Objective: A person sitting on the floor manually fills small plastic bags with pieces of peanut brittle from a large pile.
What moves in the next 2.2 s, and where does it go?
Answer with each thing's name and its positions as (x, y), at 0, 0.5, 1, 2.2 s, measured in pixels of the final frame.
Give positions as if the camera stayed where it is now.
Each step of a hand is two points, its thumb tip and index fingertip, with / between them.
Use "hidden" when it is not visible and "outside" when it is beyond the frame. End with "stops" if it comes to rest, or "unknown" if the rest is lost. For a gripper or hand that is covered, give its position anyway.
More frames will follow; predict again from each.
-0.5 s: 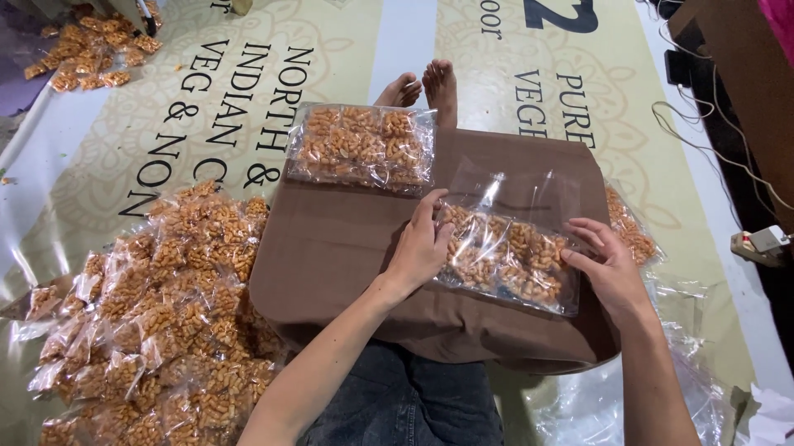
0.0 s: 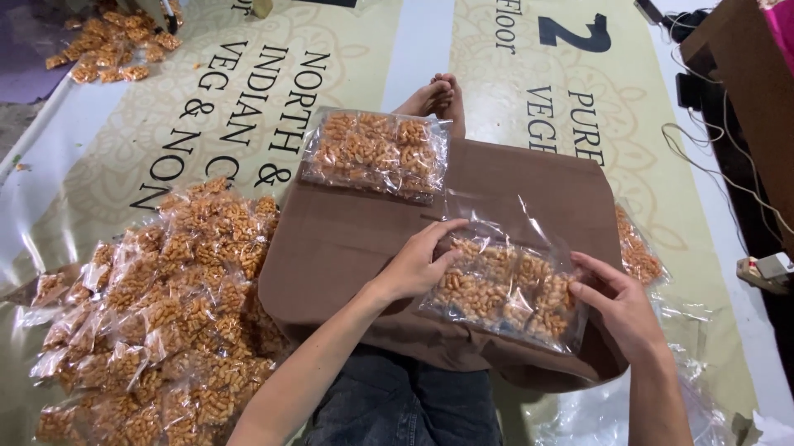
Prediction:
clear plastic bag of peanut brittle pieces: (506, 289) (490, 318) (486, 315) (418, 273)
left hand: (453, 257)/(466, 222) (441, 294)/(453, 260) (431, 287)/(430, 270) (370, 240)/(367, 236)
right hand: (572, 290)/(571, 257) (561, 326)/(555, 296) (559, 318)/(552, 288) (488, 257)/(491, 239)

